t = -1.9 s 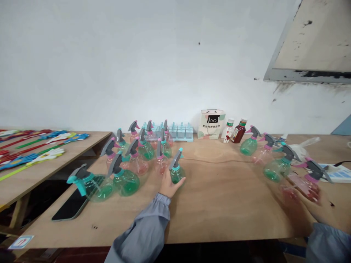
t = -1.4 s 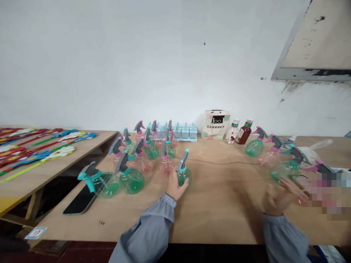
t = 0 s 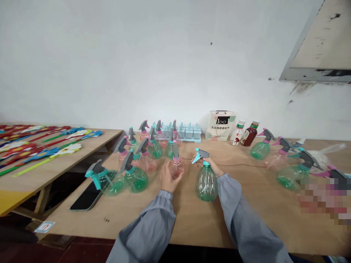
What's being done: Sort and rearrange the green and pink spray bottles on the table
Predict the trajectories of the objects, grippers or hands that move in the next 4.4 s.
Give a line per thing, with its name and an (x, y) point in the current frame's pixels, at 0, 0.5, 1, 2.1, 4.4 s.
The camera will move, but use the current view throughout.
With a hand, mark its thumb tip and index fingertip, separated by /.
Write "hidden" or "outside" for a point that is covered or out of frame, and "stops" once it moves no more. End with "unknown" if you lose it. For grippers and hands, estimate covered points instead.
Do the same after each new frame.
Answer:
green spray bottle: (206, 180) (206, 181) (204, 182) (201, 181) (244, 146)
right hand: (202, 158)/(196, 159) (203, 159)/(195, 159) (202, 160)/(195, 159) (202, 161)/(195, 159) (239, 149)/(251, 150)

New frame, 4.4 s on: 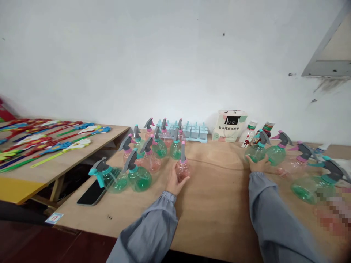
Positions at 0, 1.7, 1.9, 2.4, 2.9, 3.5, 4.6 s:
pink spray bottle: (183, 167) (207, 185) (208, 186) (213, 193) (211, 190) stops
green spray bottle: (176, 148) (178, 149) (182, 160) (181, 172) stops
left hand: (188, 177)/(177, 161) (185, 149)/(176, 143) (189, 162)/(180, 153) (186, 181)/(178, 164) stops
right hand: (249, 153)/(263, 155) (200, 174)/(198, 174) (208, 169)/(203, 171) (209, 168)/(200, 166) (207, 170)/(200, 165) (206, 170)/(200, 166) (208, 169)/(200, 162)

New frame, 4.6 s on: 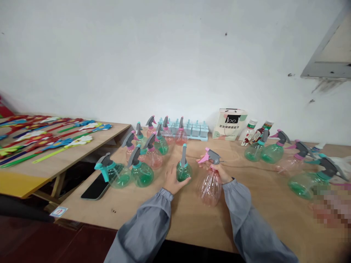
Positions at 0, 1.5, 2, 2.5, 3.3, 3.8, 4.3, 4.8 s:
pink spray bottle: (211, 183) hidden (272, 162) stops
green spray bottle: (183, 169) (184, 169) (184, 169) (190, 172) (206, 183) (207, 186) (214, 188) (212, 184)
pink spray bottle: (181, 134) (181, 134) (181, 134) (181, 134) (181, 134) (181, 133) (180, 153) (175, 167)
left hand: (188, 177)/(180, 159) (189, 177)/(180, 159) (188, 177)/(181, 161) (194, 182)/(187, 164) (185, 146)/(175, 140) (186, 136)/(179, 130) (184, 160)/(179, 151) (177, 173)/(172, 162)

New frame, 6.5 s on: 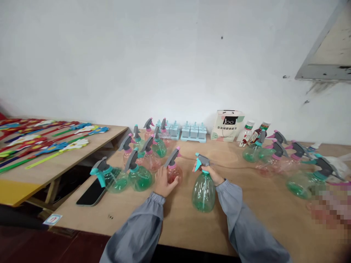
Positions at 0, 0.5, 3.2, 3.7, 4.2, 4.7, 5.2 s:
green spray bottle: (204, 188) (204, 188) (289, 182) stops
pink spray bottle: (173, 171) (174, 171) (181, 171) (195, 177) (197, 179) (206, 186) (203, 185)
green spray bottle: (139, 176) (139, 176) (139, 176) (139, 176) (140, 174) (176, 166) (176, 164)
left hand: (176, 176)/(170, 165) (176, 176)/(170, 166) (186, 179)/(176, 162) (190, 184)/(178, 170) (148, 171)/(133, 167) (181, 168)/(174, 159) (181, 167)/(174, 160)
right hand: (201, 167)/(195, 166) (202, 166)/(197, 165) (234, 174)/(241, 166) (190, 170)/(199, 156) (193, 170)/(198, 156) (202, 165)/(194, 161) (197, 166)/(190, 161)

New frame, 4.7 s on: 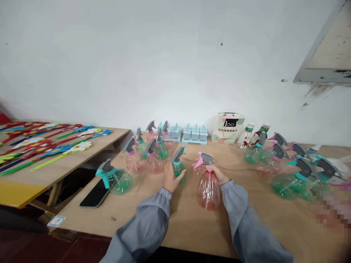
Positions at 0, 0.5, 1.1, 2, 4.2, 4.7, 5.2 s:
pink spray bottle: (208, 187) (206, 186) (205, 185) (204, 184) hidden (314, 207) (311, 207)
green spray bottle: (178, 167) (178, 166) (178, 166) (178, 166) (178, 167) (178, 168) (185, 172)

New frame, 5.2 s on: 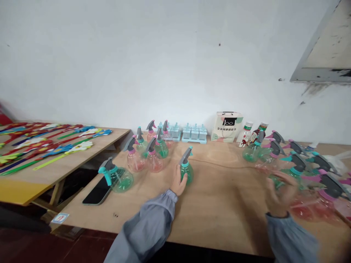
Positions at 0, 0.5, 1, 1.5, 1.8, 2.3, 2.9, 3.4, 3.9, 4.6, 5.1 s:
green spray bottle: (185, 170) (195, 174) (200, 171) (201, 175) (200, 175) (198, 173) (200, 173) (200, 173) (200, 170) (222, 161) (233, 150)
pink spray bottle: (154, 159) (154, 159) (154, 158) (172, 162) stops
left hand: (186, 173)/(182, 162) (197, 181)/(186, 164) (161, 155)/(153, 150) (177, 162)/(170, 157) stops
right hand: (252, 173)/(255, 167) (191, 163)/(196, 151) (195, 158)/(193, 155) (198, 160)/(192, 155) (197, 160)/(193, 157) (197, 157)/(194, 155) (198, 156)/(193, 154) (198, 156)/(192, 152) (200, 154)/(195, 150) (218, 159)/(228, 151) (225, 154)/(241, 151)

